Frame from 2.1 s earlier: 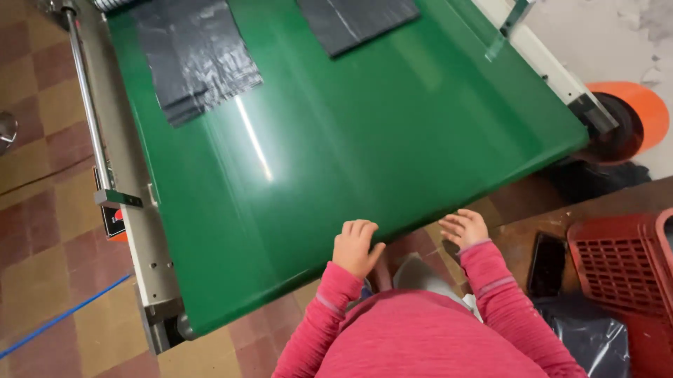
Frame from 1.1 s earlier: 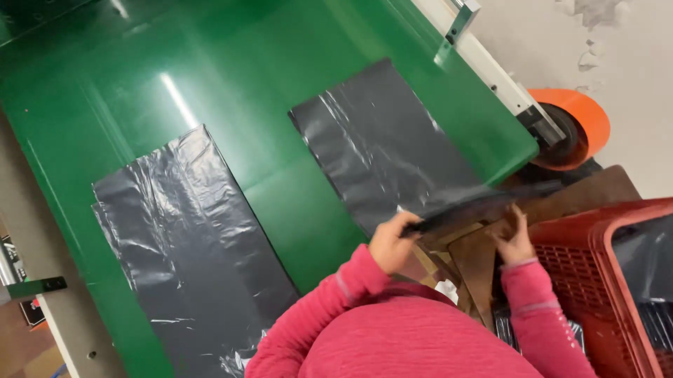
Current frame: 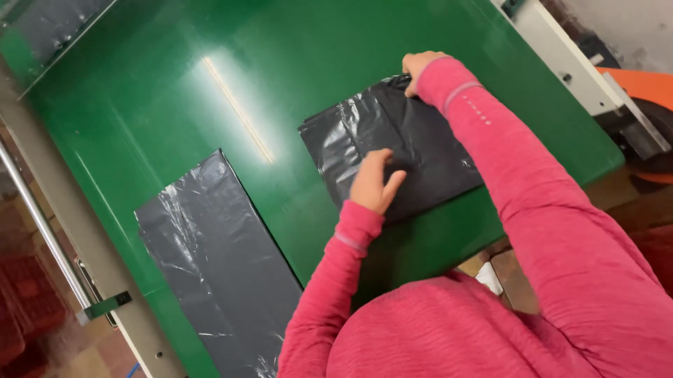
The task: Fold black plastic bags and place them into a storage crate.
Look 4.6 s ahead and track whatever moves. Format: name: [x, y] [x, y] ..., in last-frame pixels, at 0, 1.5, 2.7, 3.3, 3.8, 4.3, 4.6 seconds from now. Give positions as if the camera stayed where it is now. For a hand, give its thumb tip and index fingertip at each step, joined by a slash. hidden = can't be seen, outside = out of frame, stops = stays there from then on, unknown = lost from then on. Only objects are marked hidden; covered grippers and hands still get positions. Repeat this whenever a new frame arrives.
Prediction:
black plastic bag: [397, 145] [438, 201] [249, 372] stops
black plastic bag: [219, 268] [219, 268] [230, 272] [203, 304] [194, 295] [224, 291] [207, 290]
left hand: [395, 170]/[382, 152] [390, 175]/[383, 186] [224, 353]/[224, 353] outside [108, 312]/[100, 308] [136, 278]/[121, 272] [165, 295]/[185, 279]
right hand: [407, 94]/[405, 66] [443, 186]/[432, 183] [311, 270]/[310, 266] [295, 335]/[298, 300] [244, 234]/[235, 249] [220, 236]/[217, 216] [204, 245]/[195, 239]

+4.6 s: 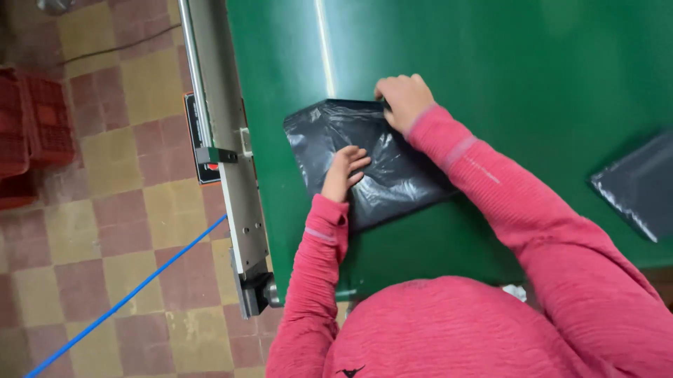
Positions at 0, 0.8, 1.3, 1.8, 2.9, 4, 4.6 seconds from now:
black plastic bag: [641, 187] [641, 187] [641, 187] [641, 187] outside hidden hidden
black plastic bag: [373, 163] [414, 167] [434, 157] [574, 181] outside hidden hidden
left hand: [342, 155]/[353, 147] [379, 217]/[373, 213] [391, 149]/[383, 152] [507, 162]/[498, 154] [655, 80]/[624, 73] outside [608, 231]/[621, 211]
right hand: [391, 110]/[385, 101] [398, 216]/[380, 202] [448, 162]/[439, 157] [543, 172]/[557, 160] outside outside [618, 213]/[612, 199]

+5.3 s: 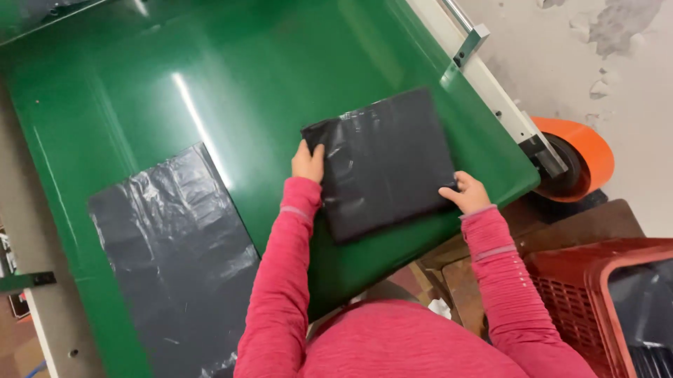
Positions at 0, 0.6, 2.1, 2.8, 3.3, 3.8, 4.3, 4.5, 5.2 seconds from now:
black plastic bag: [381, 163] [389, 168] [436, 197] [377, 248] stops
black plastic bag: [177, 262] [177, 262] [177, 262] [177, 262] [263, 246] [244, 255] [234, 257] [240, 263] [244, 263]
left hand: [322, 144]/[310, 139] [340, 156]/[319, 140] [399, 188]/[401, 205] [399, 288]/[387, 279] [223, 330]/[229, 333] [213, 344]/[214, 340] [154, 285]/[165, 276] [173, 270]/[165, 263] [152, 257]/[196, 244]
right hand: [443, 190]/[447, 177] [419, 133]/[427, 102] [428, 228]/[422, 225] [435, 289]/[433, 287] [327, 284]/[328, 281] [318, 310]/[322, 285] [297, 200]/[276, 213] [261, 206]/[270, 198] [245, 231]/[238, 225]

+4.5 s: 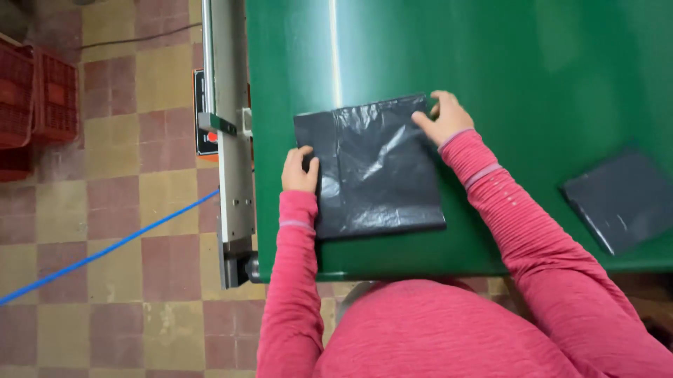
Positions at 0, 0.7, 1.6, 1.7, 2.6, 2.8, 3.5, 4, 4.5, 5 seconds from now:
black plastic bag: [620, 200] [620, 200] [620, 200] [620, 200] outside outside outside outside hidden hidden
black plastic bag: [370, 168] [384, 164] [457, 183] [460, 168] outside outside outside outside hidden hidden
left hand: [316, 157]/[310, 147] [304, 137]/[340, 136] [407, 188]/[407, 191] [400, 142]/[407, 160] outside outside/[662, 28] outside outside [651, 286]/[652, 272] [619, 285]/[642, 262]
right hand: [420, 107]/[428, 102] [408, 131]/[404, 120] [419, 223]/[407, 210] [432, 206]/[426, 196] outside outside outside outside unknown

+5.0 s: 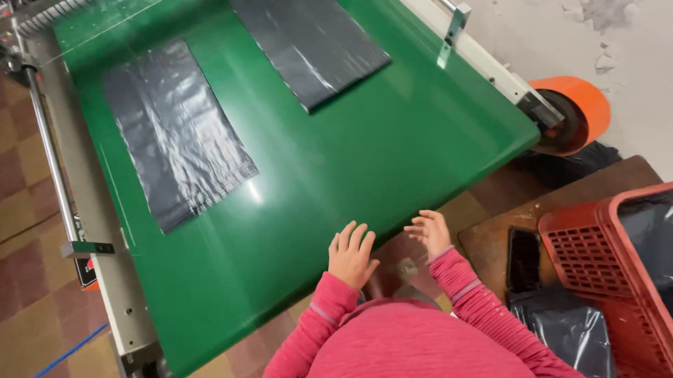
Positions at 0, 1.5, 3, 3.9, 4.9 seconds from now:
black plastic bag: [310, 44] [359, 171] [351, 152] [385, 182] [349, 230]
black plastic bag: [179, 134] [179, 134] [179, 134] [179, 134] [221, 262]
left hand: [376, 261]/[373, 235] [388, 276]/[377, 257] [291, 169]/[327, 161] [355, 170]/[362, 185] [209, 332]/[205, 320]
right hand: [428, 218]/[423, 211] [458, 198]/[465, 184] [411, 162]/[401, 158] [404, 207]/[398, 200] [320, 275]/[325, 275]

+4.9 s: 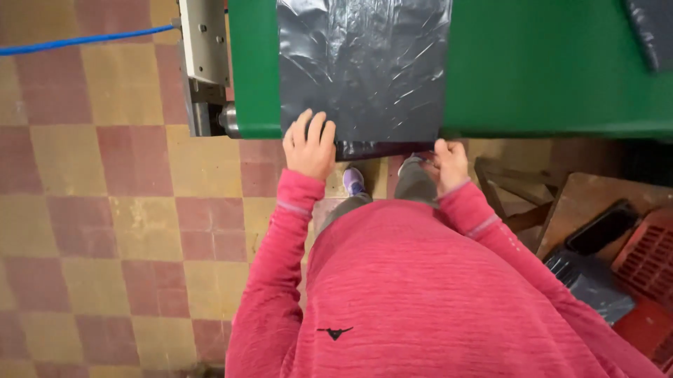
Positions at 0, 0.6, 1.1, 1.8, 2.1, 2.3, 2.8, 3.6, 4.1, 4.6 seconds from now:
black plastic bag: [652, 29] [652, 29] [652, 29] [652, 29] [652, 29] [652, 29] [652, 29] [652, 29] outside outside
black plastic bag: [363, 68] [367, 87] [376, 118] [372, 133] [369, 129] [368, 126] [395, 128] [424, 137] [601, 56] [543, 56]
left hand: [327, 139]/[330, 124] [326, 184]/[329, 174] [340, 64]/[336, 54] [371, 83]/[364, 71] [290, 73]/[333, 79] [318, 112]/[310, 92] [378, 152]/[372, 155] [480, 102]/[470, 95] outside [648, 53]/[638, 33]
right hand: [439, 141]/[439, 145] [430, 166]/[438, 148] [486, 71]/[450, 92] [432, 58]/[435, 43] [444, 116]/[443, 109] [438, 133]/[434, 125] [386, 171]/[377, 158] [483, 144]/[485, 139] outside outside

